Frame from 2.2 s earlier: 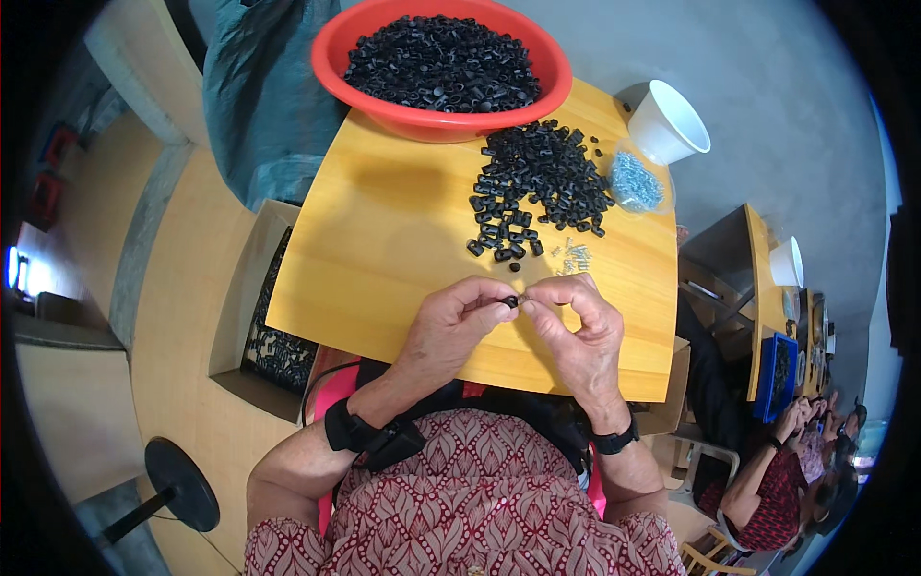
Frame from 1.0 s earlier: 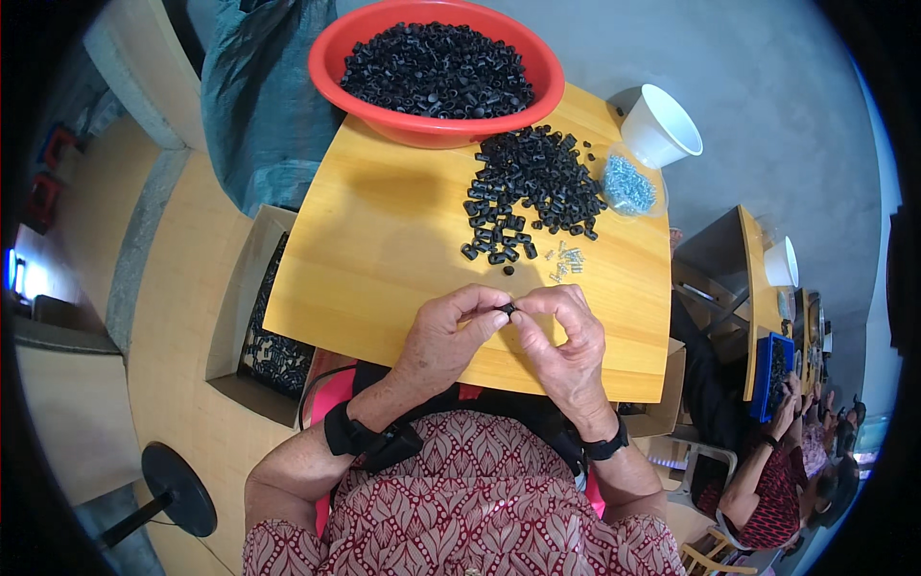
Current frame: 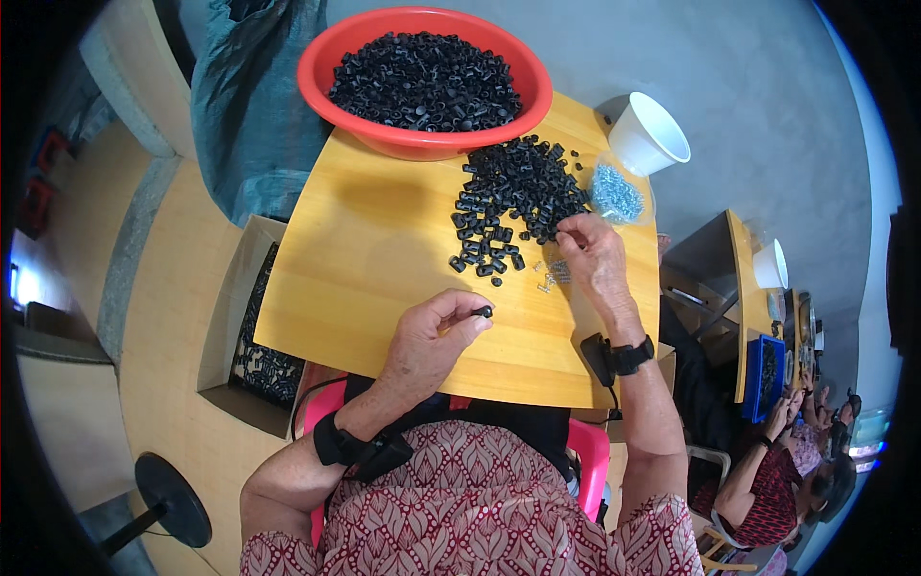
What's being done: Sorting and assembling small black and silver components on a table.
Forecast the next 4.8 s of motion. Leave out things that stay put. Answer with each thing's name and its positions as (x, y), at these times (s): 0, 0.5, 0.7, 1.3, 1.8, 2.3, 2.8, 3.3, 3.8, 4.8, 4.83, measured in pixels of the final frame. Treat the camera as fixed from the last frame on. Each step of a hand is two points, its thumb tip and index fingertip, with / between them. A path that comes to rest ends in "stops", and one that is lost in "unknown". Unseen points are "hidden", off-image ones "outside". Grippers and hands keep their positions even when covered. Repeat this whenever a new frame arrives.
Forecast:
black plastic barrel housing: (482, 311) (481, 310) (477, 308) (482, 312) (478, 309) (485, 311) (490, 313) (490, 317) (502, 323) (508, 333) (508, 333)
small black plastic plunger: hidden (558, 236) (552, 239) (530, 304) hidden hidden hidden hidden hidden hidden hidden
small black plastic plunger: (541, 240) (541, 240) (541, 240) (541, 240) (539, 246) (522, 301) (500, 323) (506, 326) (525, 327) stops
left hand: (483, 324)/(486, 311) (481, 322)/(484, 309) (477, 321)/(480, 307) (483, 324)/(483, 310) (480, 322)/(481, 306) (485, 321)/(490, 307) (491, 326)/(495, 310) (493, 329)/(495, 314) (499, 334)/(507, 316) (504, 345)/(509, 328) (505, 345)/(511, 328)
right hand: (562, 238)/(563, 231) (552, 236)/(552, 226) (554, 254)/(555, 239) (537, 313)/(536, 299) (553, 249)/(553, 239) (527, 308)/(535, 302) (508, 334)/(508, 325) (508, 338)/(512, 328) (525, 335)/(532, 329) (528, 343)/(532, 333) (528, 344)/(533, 334)

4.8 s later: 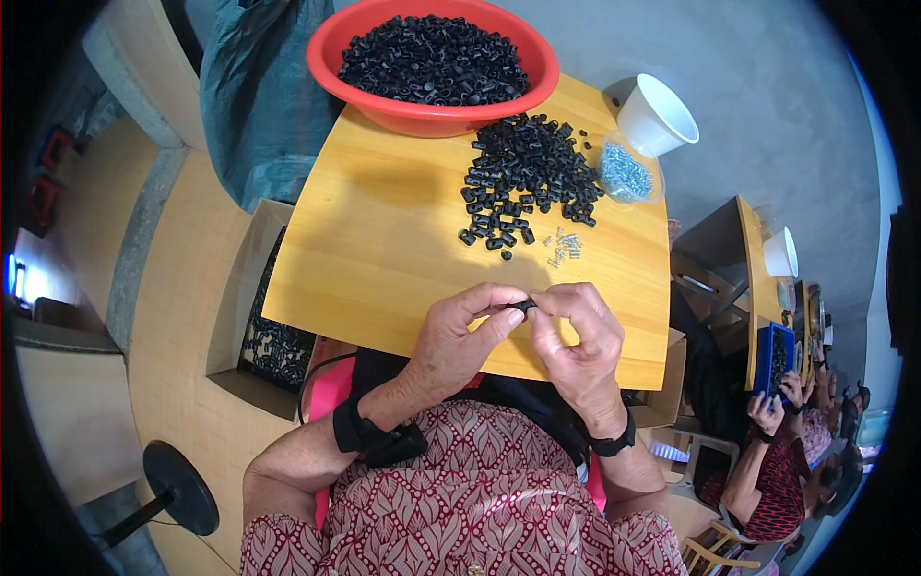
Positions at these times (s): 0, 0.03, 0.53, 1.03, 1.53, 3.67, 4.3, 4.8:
black plastic barrel housing: (518, 305) (518, 305) (514, 305) (522, 304) (546, 300) (555, 299) (244, 286) hidden
small black plastic plunger: (530, 302) (530, 302) (526, 303) (533, 302) (557, 302) (565, 300) (246, 290) hidden
left hand: (514, 318)/(519, 301) (515, 318)/(520, 301) (510, 316)/(515, 300) (519, 314)/(524, 302) (542, 311)/(545, 303) (542, 308)/(545, 286) (229, 282)/(226, 266) (292, 264)/(300, 250)
right hand: (538, 315)/(542, 304) (538, 316)/(543, 305) (536, 312)/(541, 305) (542, 314)/(549, 305) (556, 323)/(567, 303) (544, 316)/(566, 303) (600, 254)/(603, 251) (592, 231)/(593, 221)

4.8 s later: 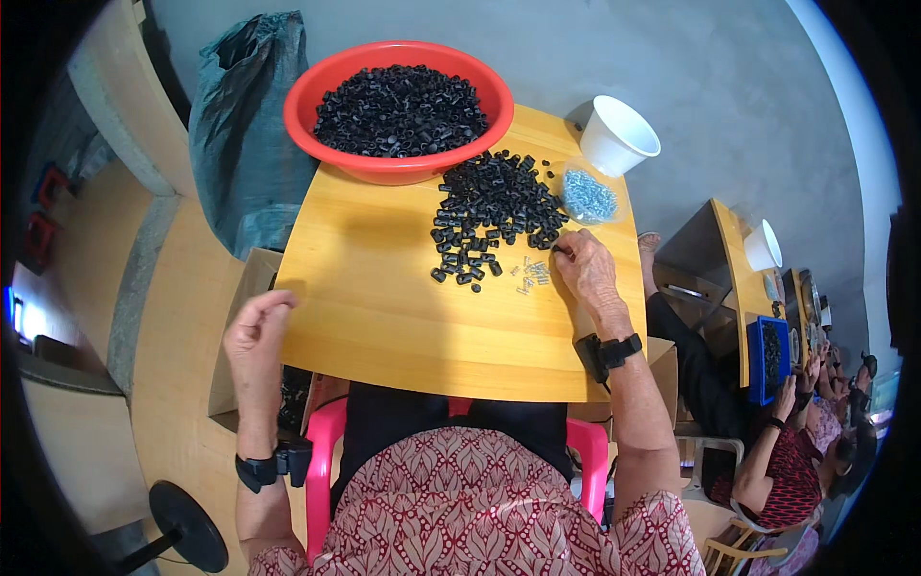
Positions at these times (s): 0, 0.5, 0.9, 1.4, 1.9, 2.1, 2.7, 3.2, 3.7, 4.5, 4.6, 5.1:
black plastic barrel housing: (558, 248) (530, 285) (492, 334) (482, 351) (482, 349) (474, 343) (468, 334) (467, 329) (467, 329) (456, 318) (452, 319) (450, 313)
small black plastic plunger: hidden hidden hidden hidden hidden hidden hidden hidden hidden hidden (495, 241) (461, 322)
left hand: (283, 308)/(290, 295) (487, 333)/(492, 326) (483, 335)/(491, 328) (477, 347)/(478, 315) (484, 357)/(487, 344) (477, 352)/(477, 342) (471, 342)/(470, 331) (470, 337)/(471, 322) (471, 336)/(474, 325) (460, 328)/(460, 316) (459, 329)/(459, 316) (456, 321)/(456, 306)
right hand: (561, 256)/(561, 246) (505, 340)/(506, 327) (499, 344)/(507, 332) (488, 360)/(492, 346) (489, 360)/(495, 350) (492, 358)/(495, 343) (516, 271)/(515, 265) (486, 337)/(484, 329) (487, 339)/(488, 325) (506, 247)/(508, 241) (503, 246)/(505, 241) (474, 326)/(476, 321)

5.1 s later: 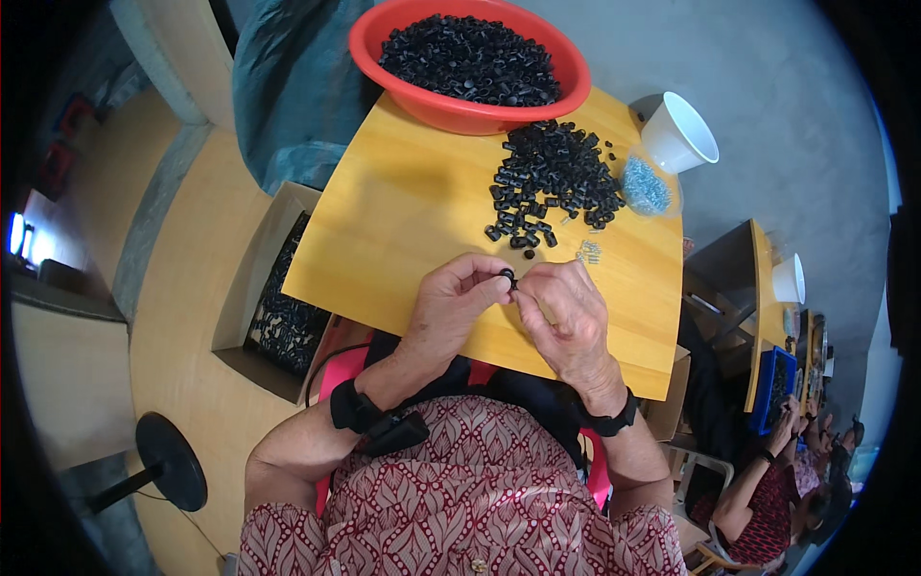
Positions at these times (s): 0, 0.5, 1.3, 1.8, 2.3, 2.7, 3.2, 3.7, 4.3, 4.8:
black plastic barrel housing: (505, 275) (509, 283) (520, 290) (521, 292) (519, 295) (521, 295) (528, 289) (530, 294) (526, 294) (248, 222)
small black plastic plunger: (514, 287) (525, 290) (536, 286) (531, 291) (528, 292) (527, 298) (533, 287) (536, 290) (530, 292) (247, 218)
left hand: (506, 285)/(507, 269) (515, 298)/(514, 278) (519, 302)/(522, 288) (518, 304)/(523, 287) (517, 305)/(522, 290) (518, 305)/(523, 291) (522, 300)/(526, 289) (523, 305)/(530, 300) (520, 306)/(525, 298) (249, 227)/(248, 209)
right hand: (525, 294)/(530, 288) (530, 305)/(534, 290) (539, 293)/(541, 283) (535, 303)/(538, 289) (536, 305)/(537, 289) (529, 314)/(536, 290) (523, 309)/(539, 278) (532, 305)/(545, 286) (521, 306)/(535, 295) (620, 275)/(624, 263)

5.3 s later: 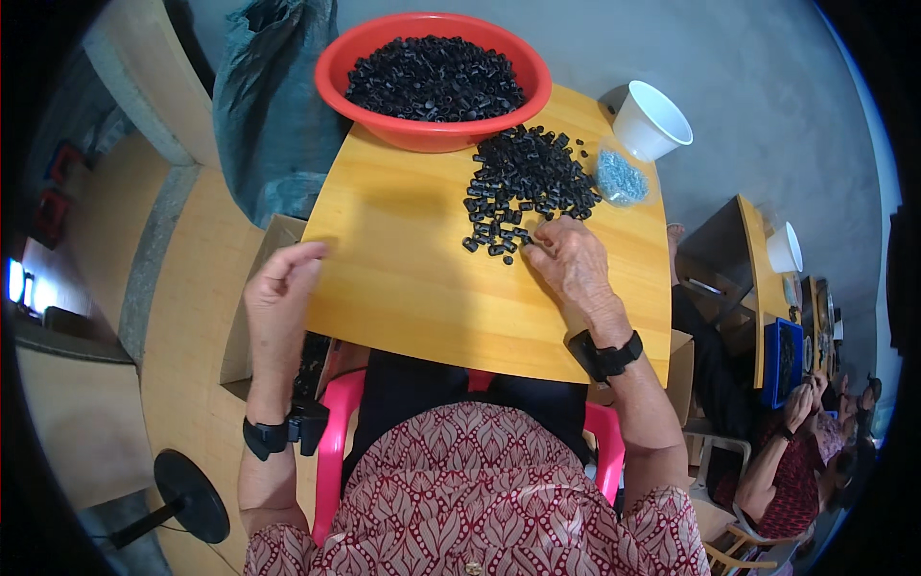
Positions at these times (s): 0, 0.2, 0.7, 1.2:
black plastic barrel housing: (527, 240) (530, 242) (506, 295) (506, 312)
left hand: (315, 264)/(321, 249) (388, 277)/(399, 265) (500, 303)/(504, 282) (492, 315)/(498, 302)
right hand: (538, 249)/(543, 241) (532, 251)/(538, 244) (510, 310)/(513, 294) (511, 326)/(512, 308)

